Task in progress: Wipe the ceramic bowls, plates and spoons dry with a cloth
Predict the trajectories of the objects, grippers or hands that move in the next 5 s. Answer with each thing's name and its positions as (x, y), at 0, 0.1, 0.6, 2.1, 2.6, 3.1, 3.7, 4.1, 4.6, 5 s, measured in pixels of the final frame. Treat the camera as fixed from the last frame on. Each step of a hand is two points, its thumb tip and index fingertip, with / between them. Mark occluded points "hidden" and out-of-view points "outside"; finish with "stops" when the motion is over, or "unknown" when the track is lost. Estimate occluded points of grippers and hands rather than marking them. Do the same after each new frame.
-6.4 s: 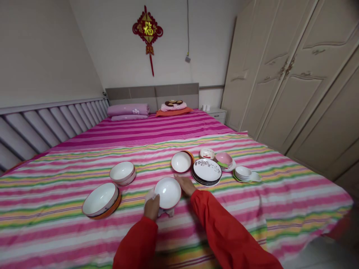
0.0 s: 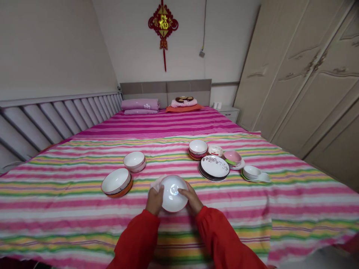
pale pinkish-grey cloth: (158, 185) (162, 184) (175, 213) hidden (186, 224) (162, 189) (189, 226) (160, 190) (177, 223) (174, 216)
left hand: (168, 183)/(168, 183) (170, 185)/(169, 189) (175, 189)/(175, 188) unknown
right hand: (179, 189)/(177, 179) (182, 186)/(179, 177) (185, 186)/(185, 178) (176, 203)/(176, 179) (186, 191)/(190, 172) (175, 204)/(177, 177) (186, 189)/(187, 175) (173, 205)/(178, 178) (185, 194)/(189, 174) (180, 201)/(183, 177)

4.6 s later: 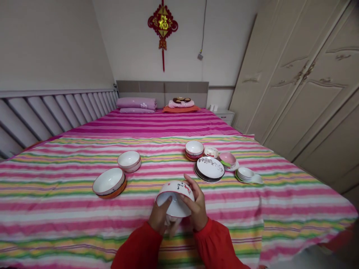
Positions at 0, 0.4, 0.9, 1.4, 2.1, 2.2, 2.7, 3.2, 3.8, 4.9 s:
white ceramic bowl with red foot ring and floral print: (175, 199) (175, 198) (177, 199) (183, 192) (176, 194) (179, 196) (176, 196) (171, 194) (172, 192) (172, 196)
pale pinkish-grey cloth: (172, 225) (169, 218) (171, 226) (166, 196) (170, 205) (171, 205) (175, 206) (173, 203) (174, 201) (173, 206)
left hand: (174, 195)/(174, 191) (169, 195)/(169, 184) (174, 194)/(172, 195) (178, 204)/(178, 197) (189, 213)/(191, 205) (185, 215)/(188, 212) (186, 217)/(186, 217) (181, 211)/(183, 211) (183, 212)/(183, 209) (182, 217)/(180, 214)
right hand: (181, 195)/(186, 175) (176, 203)/(179, 178) (185, 188)/(187, 176) (192, 181)/(190, 178) (182, 187)/(182, 183) (184, 188)/(183, 185) (183, 188)/(182, 182) (179, 190)/(179, 181) (180, 190)/(180, 184) (181, 193)/(179, 184)

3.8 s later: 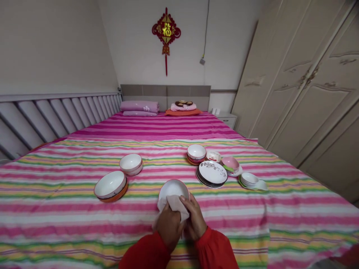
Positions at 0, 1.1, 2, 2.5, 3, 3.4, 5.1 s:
white ceramic bowl with red foot ring and floral print: (173, 197) (174, 201) (182, 215) (177, 213) (165, 203) (176, 209) (172, 210)
pale pinkish-grey cloth: (175, 207) (174, 211) (175, 219) (178, 221) (172, 214) (175, 200) (174, 206)
left hand: (184, 219)/(185, 216) (183, 224)/(181, 221) (190, 205)/(182, 202) (170, 198)/(180, 200) (158, 190)/(161, 186) (168, 199)/(172, 193) (165, 198)/(170, 199)
right hand: (182, 196)/(181, 189) (183, 198)/(181, 189) (186, 198)/(174, 200) (187, 192)/(174, 193) (178, 213)/(179, 218) (171, 207)/(165, 199) (167, 236)/(165, 232)

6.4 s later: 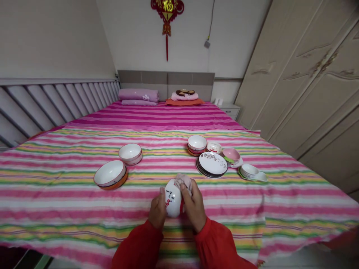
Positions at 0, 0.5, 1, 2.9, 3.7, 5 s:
white ceramic bowl with red foot ring and floral print: (174, 198) (175, 200) (169, 194) (179, 210) (169, 197) (171, 195)
pale pinkish-grey cloth: (183, 182) (179, 178) (185, 193) (185, 187) (178, 195) (180, 214)
left hand: (169, 188)/(173, 202) (169, 190)/(172, 209) (153, 183)/(167, 181) (165, 191)/(176, 196) (154, 183)/(170, 181) (155, 185)/(166, 181)
right hand: (181, 186)/(180, 179) (179, 179)/(173, 178) (182, 198)/(180, 187) (185, 182)/(179, 181) (182, 205)/(172, 196) (188, 184)/(180, 181)

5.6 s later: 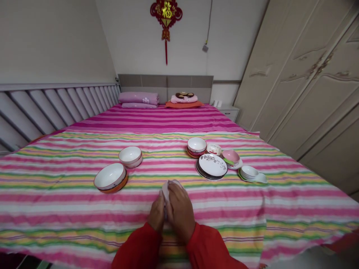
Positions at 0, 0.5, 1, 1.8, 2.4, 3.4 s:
white ceramic bowl with red foot ring and floral print: (171, 199) (175, 208) (173, 190) (172, 194) (167, 196) (179, 165)
pale pinkish-grey cloth: (168, 191) (194, 227) (178, 210) (171, 202) (176, 204) (192, 199)
left hand: (162, 192)/(167, 189) (162, 188)/(175, 189) unknown
right hand: (168, 198)/(163, 188) (188, 188)/(178, 192) (169, 196)/(169, 197) (168, 211)/(164, 210) (176, 213)/(169, 212) (194, 186)/(192, 182)

